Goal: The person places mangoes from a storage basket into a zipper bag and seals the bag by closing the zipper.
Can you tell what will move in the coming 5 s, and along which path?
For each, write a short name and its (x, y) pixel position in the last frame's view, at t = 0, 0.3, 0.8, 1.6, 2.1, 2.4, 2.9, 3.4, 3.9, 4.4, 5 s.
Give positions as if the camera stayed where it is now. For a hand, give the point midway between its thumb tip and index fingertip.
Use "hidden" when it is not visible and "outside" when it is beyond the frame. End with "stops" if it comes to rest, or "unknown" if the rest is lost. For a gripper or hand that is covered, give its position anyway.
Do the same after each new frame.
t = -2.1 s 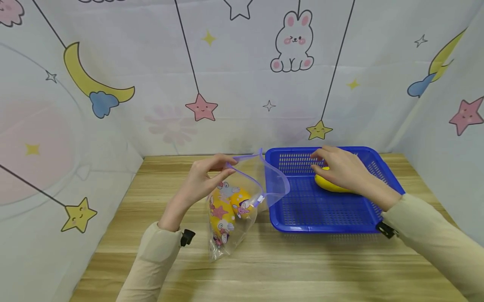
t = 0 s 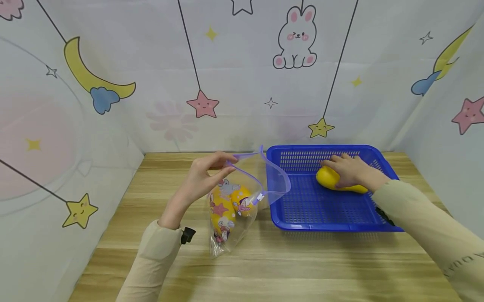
yellow mango: (338, 180) (338, 180) (337, 180) (333, 178) (336, 180) (338, 179) (335, 175) (331, 174) (327, 172) (324, 168) (322, 166)
right hand: (321, 175) (322, 176) (321, 176) (320, 177) (322, 176) (322, 174) (320, 169) (317, 169) (315, 168) (314, 164) (312, 161)

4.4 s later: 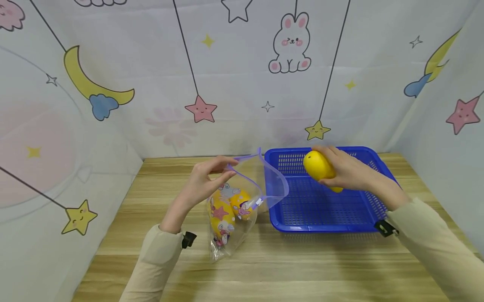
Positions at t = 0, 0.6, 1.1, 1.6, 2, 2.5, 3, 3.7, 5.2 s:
yellow mango: (321, 169) (318, 167) (313, 167) (307, 167) (298, 165) (284, 166) (272, 174) (269, 174) (255, 179)
right hand: (311, 165) (309, 163) (307, 161) (302, 162) (295, 160) (281, 161) (267, 166) (264, 165) (262, 167)

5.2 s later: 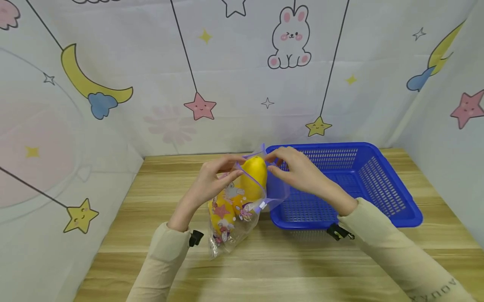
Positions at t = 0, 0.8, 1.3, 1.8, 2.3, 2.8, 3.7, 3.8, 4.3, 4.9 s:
left hand: (239, 167) (238, 168) (237, 169) (231, 169) (227, 175) (244, 197) (258, 204) (258, 204) (254, 204) (256, 209)
right hand: (262, 165) (259, 149) stops

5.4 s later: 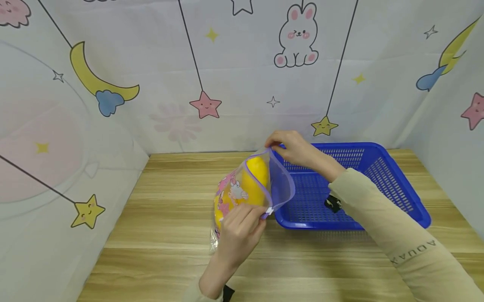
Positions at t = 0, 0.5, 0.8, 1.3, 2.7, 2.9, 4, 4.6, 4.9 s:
yellow mango: (256, 179) (250, 184) (250, 183) (247, 181) (242, 179) (242, 181) (241, 187) (240, 189) (233, 191)
clear zipper bag with purple zip: (247, 195) (245, 192) (244, 192) (242, 191) (232, 187) stops
left hand: (260, 210) (245, 216) (235, 215) (215, 205) (179, 180) (178, 181) (186, 181) stops
right hand: (264, 148) (266, 145) (268, 144) (269, 143) (277, 151) (278, 152) (261, 164) (234, 168) (217, 171)

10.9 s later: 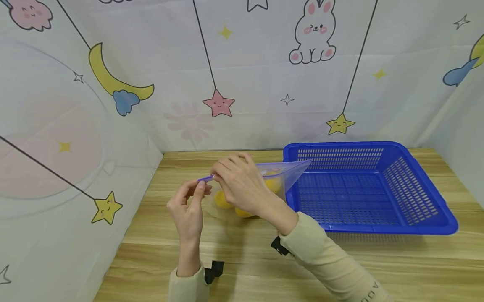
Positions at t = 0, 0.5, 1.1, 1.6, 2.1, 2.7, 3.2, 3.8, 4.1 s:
right hand: (210, 174) (212, 174) (215, 174) (219, 173) (221, 172) (225, 171) (228, 171) (232, 170) (233, 169)

